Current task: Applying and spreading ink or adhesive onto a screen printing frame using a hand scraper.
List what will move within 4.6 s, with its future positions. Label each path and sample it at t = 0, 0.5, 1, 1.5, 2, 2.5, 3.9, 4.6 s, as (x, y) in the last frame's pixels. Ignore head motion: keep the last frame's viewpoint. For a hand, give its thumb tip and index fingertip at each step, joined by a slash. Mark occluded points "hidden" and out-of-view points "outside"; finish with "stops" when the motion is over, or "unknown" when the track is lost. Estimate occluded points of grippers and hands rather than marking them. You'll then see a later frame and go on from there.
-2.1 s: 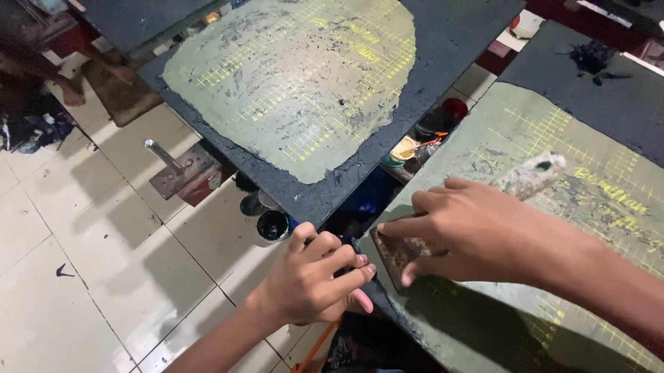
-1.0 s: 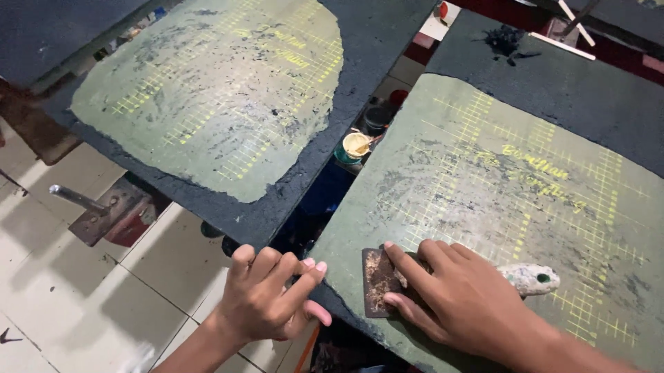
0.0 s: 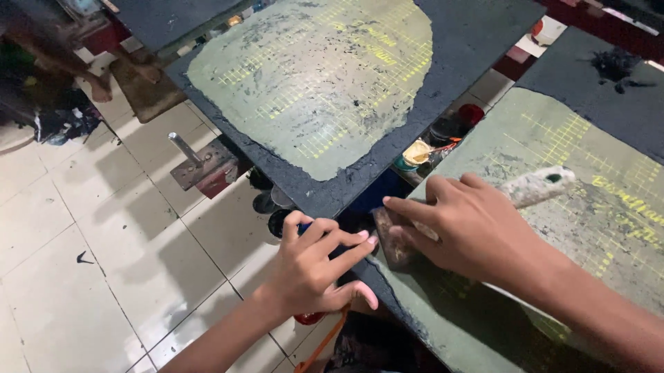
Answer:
rusty hand scraper with white handle: (467, 210) (425, 177) (409, 183) (418, 200) (425, 176) (420, 180) (422, 189) (429, 186)
left hand: (385, 303)/(371, 243) (387, 301)/(361, 251) (385, 283)/(349, 262) (373, 295)/(352, 266) (369, 283)/(350, 279) (373, 282)/(350, 277) (366, 277)/(338, 281) (376, 275)/(361, 233)
right hand: (400, 231)/(387, 199) (367, 222)/(382, 213) (357, 235)/(371, 225) (357, 235)/(360, 220) (349, 221)/(356, 198) (340, 218)/(349, 206) (335, 202)/(360, 201) (344, 210)/(364, 198)

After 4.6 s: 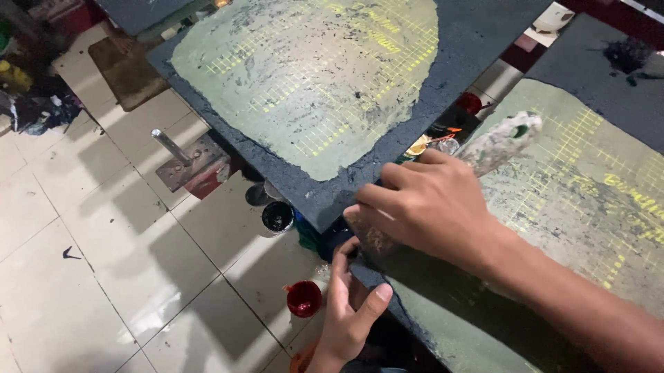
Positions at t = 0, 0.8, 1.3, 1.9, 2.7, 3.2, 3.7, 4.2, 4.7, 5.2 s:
rusty hand scraper with white handle: (440, 186) (504, 160) (489, 195) (477, 221) (475, 234) (499, 246) (529, 249) (480, 214) (473, 226) (475, 235)
left hand: (383, 281)/(364, 234) (387, 285)/(376, 242) (384, 290)/(375, 241) (378, 287)/(375, 241) (380, 281)/(375, 235) (382, 283)/(384, 229) (386, 282)/(382, 260) (374, 272)/(376, 271) (363, 265)/(371, 274) (365, 268)/(383, 215)
right hand: (348, 213)/(368, 199) (373, 181)/(402, 172) (392, 228)/(409, 208) (383, 251)/(416, 250) (377, 250)/(407, 247) (473, 287)/(402, 259) (504, 264)/(435, 232) (446, 230)/(396, 224) (414, 240)/(390, 231) (414, 241)/(400, 233)

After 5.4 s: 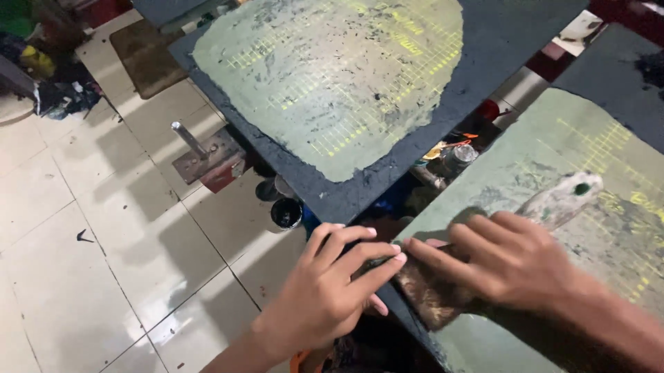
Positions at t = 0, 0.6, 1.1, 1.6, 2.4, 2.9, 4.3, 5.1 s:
rusty hand scraper with white handle: (493, 247) (545, 244) (484, 231) (483, 238) (545, 225) (523, 251) (495, 260) (507, 249)
left hand: (393, 290)/(398, 258) (402, 283)/(400, 291) (384, 294)/(391, 300) (382, 288)/(365, 273) (439, 286)/(432, 218) (437, 290)/(438, 269) (450, 290)/(447, 293) (468, 286)/(432, 254)
right hand: (435, 252)/(408, 238) (491, 276)/(456, 216) (412, 272)/(406, 229) (398, 264)/(407, 242) (422, 237)/(448, 212) (537, 162)/outside (579, 161)/(581, 220) (577, 149)/(586, 205)

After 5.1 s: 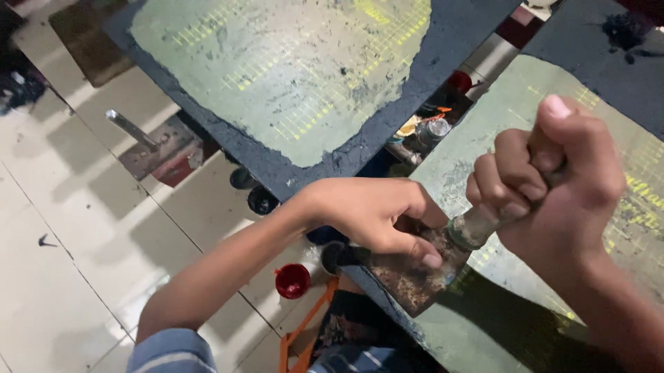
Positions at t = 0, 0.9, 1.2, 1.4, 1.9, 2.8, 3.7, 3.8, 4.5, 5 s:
rusty hand scraper with white handle: (477, 224) (490, 242) (492, 251) (491, 260) (495, 256) (500, 233) (468, 238) (472, 234) (467, 221) (463, 212)
left hand: (440, 265)/(404, 234) (446, 277)/(413, 252) (441, 285)/(414, 253) (445, 293)/(416, 255) (444, 281)/(424, 257) (446, 254)/(410, 222) (431, 264)/(384, 243) (435, 253)/(407, 252) (448, 237)/(418, 241) (376, 253)/(422, 243)
right hand: (546, 114)/(555, 172) (561, 133)/(578, 191) (572, 146)/(581, 204) (581, 156)/(582, 212) (586, 145)/(590, 210) (616, 122)/(604, 183) (548, 114)/(537, 171) (553, 112)/(554, 179) (548, 109)/(536, 161) (404, 225)/(460, 194)

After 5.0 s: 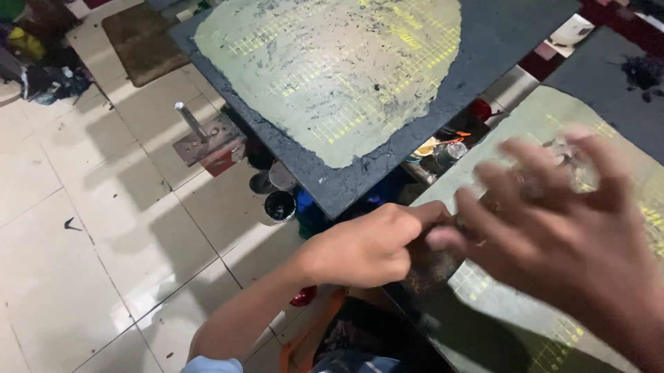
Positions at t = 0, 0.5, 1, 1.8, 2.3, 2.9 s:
rusty hand scraper with white handle: (482, 216) (499, 183) (450, 203) stops
left hand: (399, 247)/(442, 241) (347, 250)/(357, 243) (368, 241)/(373, 231) (360, 242)/(360, 249) (356, 247)/(357, 252) (361, 229)/(372, 242)
right hand: (427, 224)/(481, 199) (431, 208)/(484, 198) (423, 190)/(447, 204) (427, 188)/(448, 205) (430, 185)/(451, 206) (427, 181)/(453, 202)

